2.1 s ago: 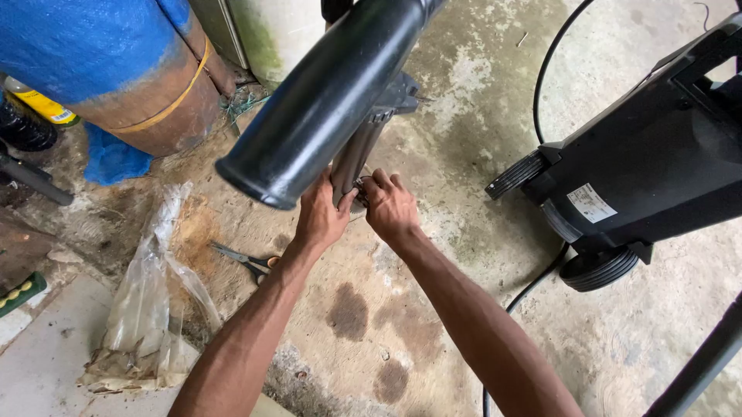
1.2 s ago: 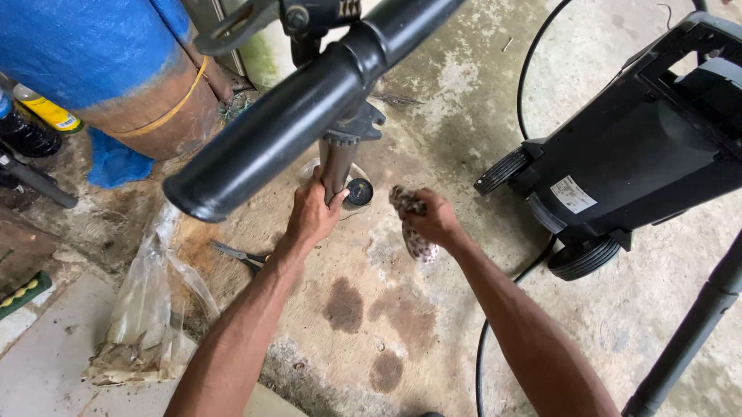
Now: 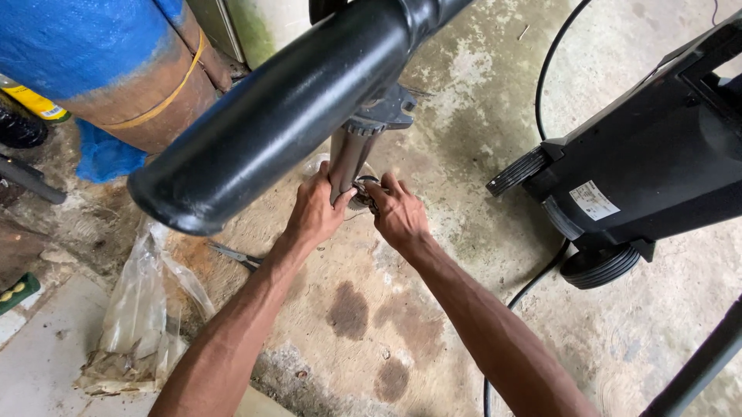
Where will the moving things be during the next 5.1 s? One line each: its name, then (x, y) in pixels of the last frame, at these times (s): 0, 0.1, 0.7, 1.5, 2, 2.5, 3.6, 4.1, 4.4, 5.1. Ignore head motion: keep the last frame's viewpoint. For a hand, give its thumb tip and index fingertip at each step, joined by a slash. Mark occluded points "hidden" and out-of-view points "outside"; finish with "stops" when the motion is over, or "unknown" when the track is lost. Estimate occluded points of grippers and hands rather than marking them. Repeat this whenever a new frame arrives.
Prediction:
black floor pump with gauge: (356, 139) (357, 141) (354, 132) (349, 103) (351, 100) (346, 122) (352, 134) (359, 152) (358, 151) (342, 169)
leopard-print cloth: (365, 197) (366, 194) (376, 199) (359, 198) (355, 187) (364, 201) (407, 208) (366, 194) (365, 204) (403, 218)
right hand: (383, 204)/(366, 194) (383, 199)/(367, 192) (393, 206)/(378, 198) (370, 208)/(362, 193) (364, 190)/(357, 181) (375, 210)/(366, 201) (401, 210)/(402, 193) (377, 203)/(368, 187) (376, 214)/(365, 198) (409, 229)/(402, 213)

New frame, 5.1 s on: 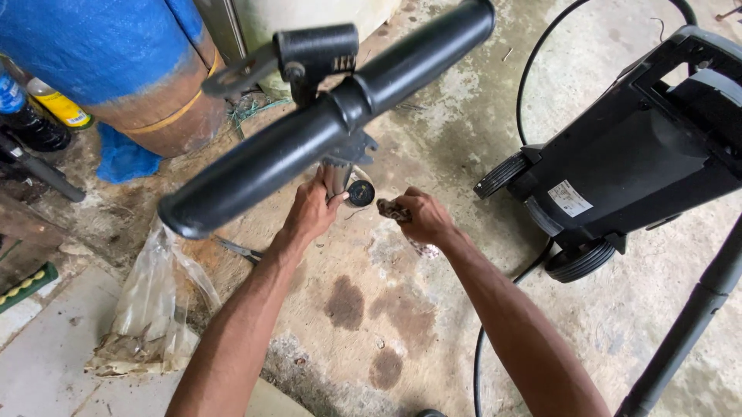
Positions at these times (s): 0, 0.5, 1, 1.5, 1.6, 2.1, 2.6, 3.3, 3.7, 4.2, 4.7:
black floor pump with gauge: (340, 164) (343, 135) (345, 134) (350, 136) (349, 136) (350, 140) (360, 120) (356, 100) stops
leopard-print cloth: (397, 213) (362, 183) (368, 196) (397, 224) (398, 220) (368, 185) (361, 184) (359, 171) stops
left hand: (349, 193)/(328, 172) (352, 185)/(327, 159) (352, 186)/(327, 161) (354, 186)/(330, 160) (354, 186)/(330, 161) (351, 187)/(329, 163) (352, 181)/(334, 159) (353, 173)/(330, 148) stops
right hand: (401, 223)/(395, 209) (373, 195)/(365, 180) (377, 210)/(364, 191) (400, 232)/(392, 220) (399, 230)/(393, 213) (377, 198)/(375, 184) (366, 195)/(361, 183) (372, 179)/(368, 175) (368, 186)/(362, 177) (379, 177)/(374, 177) (366, 179)/(365, 174)

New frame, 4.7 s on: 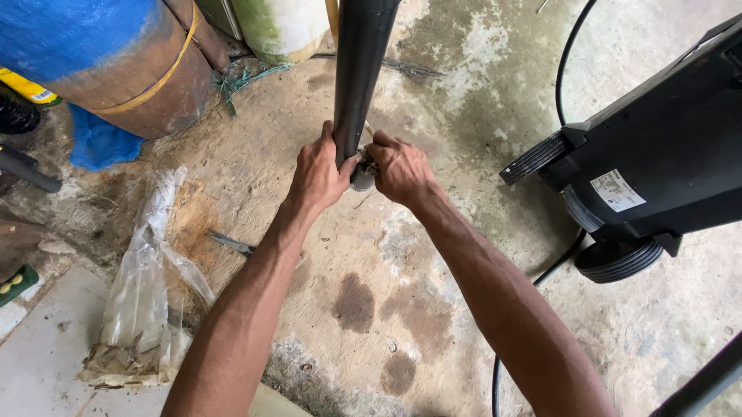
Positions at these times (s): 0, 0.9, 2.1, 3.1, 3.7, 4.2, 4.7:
black floor pump with gauge: (359, 67) (360, 78) (212, 95) outside outside (206, 4) (236, 29)
leopard-print cloth: (369, 164) (402, 175) (363, 296) stops
left hand: (360, 158)/(334, 127) (357, 164)/(332, 134) (257, 151)/(225, 142) (306, 149)/(244, 112) (303, 146)/(248, 111) (275, 134)/(225, 107) (285, 115)/(246, 102)
right hand: (375, 168)/(374, 162) (410, 186)/(410, 183) (337, 199)/(350, 165) (310, 190)/(345, 121) (306, 221)/(347, 97) (333, 223)/(335, 172) (319, 234)/(317, 194)

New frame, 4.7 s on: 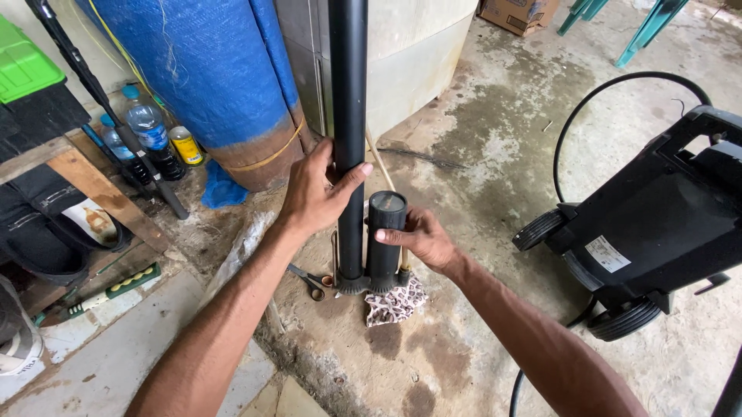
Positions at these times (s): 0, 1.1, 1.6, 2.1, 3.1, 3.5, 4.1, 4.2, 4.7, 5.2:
black floor pump with gauge: (349, 127) (338, 134) (301, 133) (303, 132) (307, 134) (297, 132) (272, 142) (271, 147) (256, 173) (254, 185)
left hand: (367, 162)/(348, 157) (385, 194)/(340, 186) (352, 165)/(315, 157) (347, 166)/(307, 154) (356, 169)/(319, 157) (359, 175)/(311, 152) (326, 190)/(283, 166) (322, 194)/(278, 168) (303, 213)/(261, 187) (293, 225)/(256, 199)
right hand: (369, 239)/(370, 217) (342, 202)/(355, 193) (364, 241)/(358, 215) (366, 234)/(361, 228) (366, 206)/(365, 204) (355, 176)/(356, 177) (347, 173)/(339, 171) (347, 185)/(339, 183) (329, 279)/(321, 271) (321, 297)/(322, 287)

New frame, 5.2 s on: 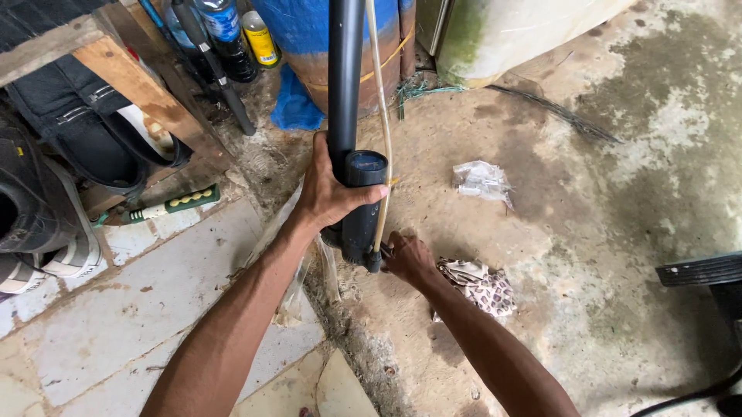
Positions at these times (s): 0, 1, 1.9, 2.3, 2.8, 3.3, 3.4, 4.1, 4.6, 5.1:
black floor pump with gauge: (342, 122) (397, 54) (444, 2) (446, 4) (485, 30) (523, 36) (529, 38) (529, 43) (516, 50) (517, 41)
black-handled scissors: (386, 249) (567, 315) outside outside outside hidden hidden outside outside hidden
left hand: (383, 190)/(341, 141) (451, 173)/(396, 108) (507, 160)/(438, 78) (505, 163)/(436, 79) (519, 207)/(455, 108) (544, 228)/(483, 109) (546, 229)/(487, 105) (533, 233)/(472, 109) (508, 235)/(457, 136) (467, 236)/(428, 163)
right hand: (388, 260)/(390, 248) (466, 243)/(462, 234) (515, 302)/(484, 262) (513, 286)/(477, 248) (528, 242)/(500, 218) (548, 204)/(544, 215) (551, 201)/(548, 214) (574, 191)/(559, 188) (551, 188)/(550, 199) (636, 156)/(623, 163)

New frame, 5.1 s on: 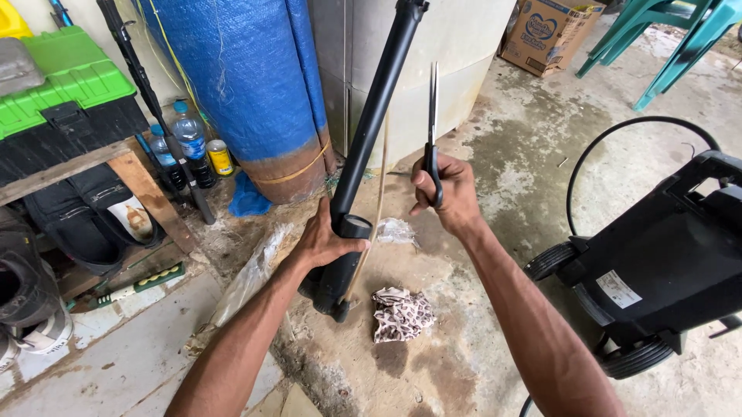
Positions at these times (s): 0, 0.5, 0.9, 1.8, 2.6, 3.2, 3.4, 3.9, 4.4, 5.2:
black floor pump with gauge: (366, 137) (342, 147) (336, 161) (333, 195) (336, 197) (340, 184) (341, 172) (345, 145) (364, 150) (375, 144)
black-handled scissors: (431, 145) (407, 201) (394, 242) (396, 296) (385, 291) (394, 287) stops
left hand: (367, 245)/(338, 209) (370, 225)/(336, 188) (366, 225)/(333, 192) (358, 241)/(330, 216) (360, 246)/(332, 219) (367, 238)/(336, 210) (371, 230)/(337, 200) (382, 199)/(339, 170) (370, 191)/(349, 163) (364, 193)/(374, 190)
right hand: (407, 172)/(414, 179) (394, 228)/(411, 223) (390, 263)/(411, 256) (408, 303)/(405, 302) (393, 311)/(395, 306) (379, 231)/(378, 234) (374, 222)/(374, 219) (371, 217)/(378, 182) (385, 222)/(391, 177) (414, 188)/(410, 166)

